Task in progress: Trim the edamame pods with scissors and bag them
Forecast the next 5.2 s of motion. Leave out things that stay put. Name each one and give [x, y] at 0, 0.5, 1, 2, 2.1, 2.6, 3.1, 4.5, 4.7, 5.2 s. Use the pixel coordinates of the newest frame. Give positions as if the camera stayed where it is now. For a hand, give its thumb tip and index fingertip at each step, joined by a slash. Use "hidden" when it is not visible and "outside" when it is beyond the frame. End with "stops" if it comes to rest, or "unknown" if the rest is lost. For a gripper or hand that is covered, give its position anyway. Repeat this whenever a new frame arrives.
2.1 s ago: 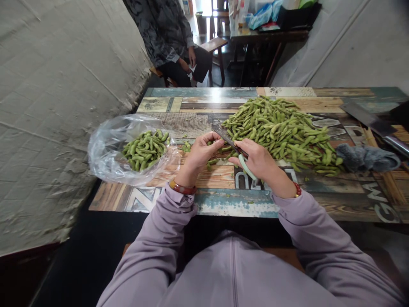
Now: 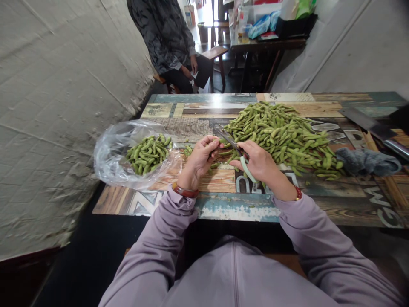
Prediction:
scissors with pale green handles: [240, 153] [241, 153] [243, 152] [244, 149] [244, 150] [244, 148] [250, 145] [240, 153] [239, 154] [237, 155]
handful of green edamame pods: [218, 146] [217, 146] [195, 146] hidden hidden hidden hidden hidden hidden hidden
handful of green edamame pods: hidden hidden hidden [213, 166] [214, 167] [214, 163] [200, 151] [218, 145] stops
left hand: [222, 142]/[217, 143] [224, 143]/[218, 145] [199, 133]/[194, 141] [210, 173]/[211, 175] [208, 170]/[208, 173] [215, 167]/[216, 167] [200, 153]/[203, 152] [225, 144]/[219, 150] [227, 147]/[227, 148] [229, 149]/[228, 150]
right hand: [230, 162]/[233, 149] [231, 160]/[234, 152] [231, 160]/[235, 152] [234, 157]/[238, 149] [234, 157]/[238, 148] [235, 156]/[239, 147] [239, 150]/[242, 143] [234, 162]/[234, 149] [232, 165]/[233, 150] [230, 166]/[230, 153]

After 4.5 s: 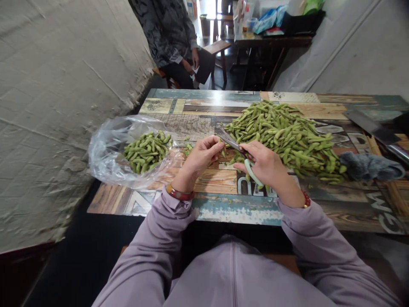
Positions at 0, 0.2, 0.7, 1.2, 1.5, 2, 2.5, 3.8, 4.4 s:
scissors with pale green handles: [243, 153] [242, 154] [240, 156] [238, 159] [238, 159] [242, 152] [242, 152] [259, 143] [254, 145]
handful of green edamame pods: [220, 145] [219, 147] [220, 148] [218, 150] [217, 150] [216, 140] [225, 145] [231, 143] [229, 138]
left hand: [228, 144]/[222, 151] [231, 148]/[230, 148] [232, 150]/[230, 150] [231, 153]/[229, 153] [230, 153]/[224, 157] [216, 136]/[210, 139] [228, 144]/[221, 147] [232, 146]/[232, 146] [234, 142]/[230, 141]
right hand: [236, 163]/[237, 149] [234, 166]/[235, 150] [232, 166]/[232, 154] [232, 167]/[232, 157] [233, 169]/[233, 160] [234, 163]/[237, 149] [232, 163]/[235, 150] [246, 147]/[250, 137] [242, 153]/[245, 141]

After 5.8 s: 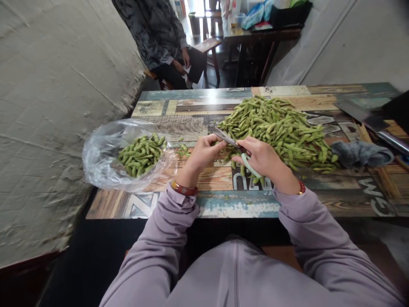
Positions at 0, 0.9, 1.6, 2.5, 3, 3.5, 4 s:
scissors with pale green handles: [239, 148] [242, 145] [239, 149] [248, 138] [243, 146] [239, 147] [239, 150]
handful of green edamame pods: [217, 142] [217, 136] [218, 139] [225, 147] [221, 139] [217, 142] [215, 142]
left hand: [230, 144]/[230, 144] [220, 137]/[215, 137] [221, 134]/[214, 139] [231, 149]/[227, 151] [227, 138]/[223, 140] [229, 141]/[226, 144] [227, 143]/[224, 144]
right hand: [234, 158]/[234, 148] [234, 155]/[237, 141] [232, 157]/[234, 147] [238, 145]/[241, 135] [234, 157]/[235, 142] [233, 158]/[234, 146] [234, 159]/[234, 149]

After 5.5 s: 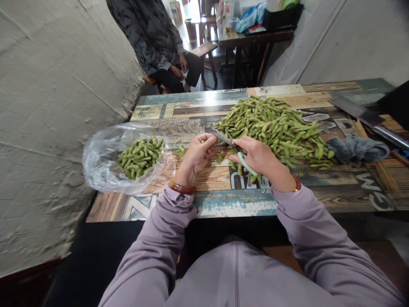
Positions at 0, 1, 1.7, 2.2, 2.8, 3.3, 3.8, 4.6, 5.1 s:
handful of green edamame pods: [213, 139] [223, 149] [214, 142] [214, 141] [214, 138] [213, 141] [213, 139] [209, 138] [212, 139]
left hand: [221, 138]/[213, 143] [226, 155]/[221, 156] [225, 145]/[221, 143] [222, 140]/[222, 140] [223, 140]/[219, 144] [226, 143]/[222, 146] [223, 140]/[219, 141] [220, 138]/[213, 139] [225, 140]/[217, 142]
right hand: [230, 158]/[231, 149] [232, 150]/[235, 141] [232, 150]/[233, 139] [231, 151]/[233, 140] [230, 157]/[231, 142] [229, 160]/[229, 144] [230, 155]/[231, 144] stops

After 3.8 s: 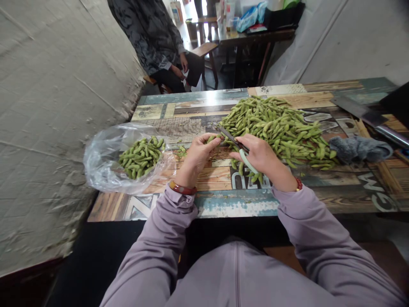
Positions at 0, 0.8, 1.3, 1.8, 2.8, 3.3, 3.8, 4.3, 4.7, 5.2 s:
scissors with pale green handles: [238, 145] [237, 146] [238, 145] [236, 149] [254, 132] [267, 124] [263, 128] [258, 129] [259, 130] [255, 132]
handful of green edamame pods: [213, 139] [210, 138] [213, 139] [207, 135] [157, 143] hidden hidden hidden hidden hidden
left hand: [224, 139]/[220, 141] [221, 138]/[214, 139] [226, 140]/[218, 142] [217, 133]/[210, 138] [166, 146]/[164, 141] [271, 190]/[271, 185] [242, 204]/[251, 185] [217, 181]/[219, 158] [206, 197]/[198, 171] [199, 148]/[182, 137]
right hand: [231, 155]/[232, 144] [229, 158]/[231, 142] [228, 155]/[230, 144] [229, 158]/[229, 148] [242, 136]/[245, 128] [253, 127]/[255, 119] [251, 131]/[252, 122] [247, 136]/[248, 127] [247, 135]/[248, 127] [244, 137]/[245, 130]

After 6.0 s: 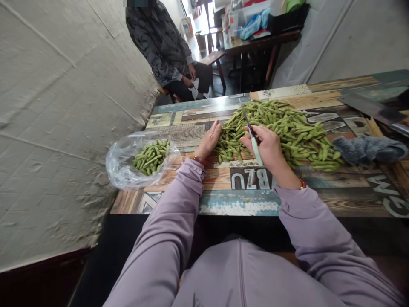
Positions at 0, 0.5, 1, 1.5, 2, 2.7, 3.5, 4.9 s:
scissors with pale green handles: [252, 136] [253, 134] [251, 135] [250, 136] [248, 139] [234, 147] stops
green edamame pod: hidden hidden hidden hidden [214, 138] [214, 139] [218, 143] [217, 146]
small cluster of green edamame pods: [227, 153] [227, 153] [234, 149] [221, 157] [212, 159] stops
left hand: [219, 124]/[220, 120] [233, 184]/[237, 179] [234, 152]/[238, 143] [224, 151]/[224, 149] [214, 140]/[215, 140] [218, 140]/[215, 143] [221, 142]/[221, 142] [224, 146]/[224, 147]
right hand: [240, 138]/[242, 131] [241, 137]/[243, 130] [240, 137]/[243, 131] [240, 139]/[241, 132] [237, 142]/[239, 135] [228, 158]/[228, 145] [229, 158]/[228, 144] [228, 159]/[227, 147]

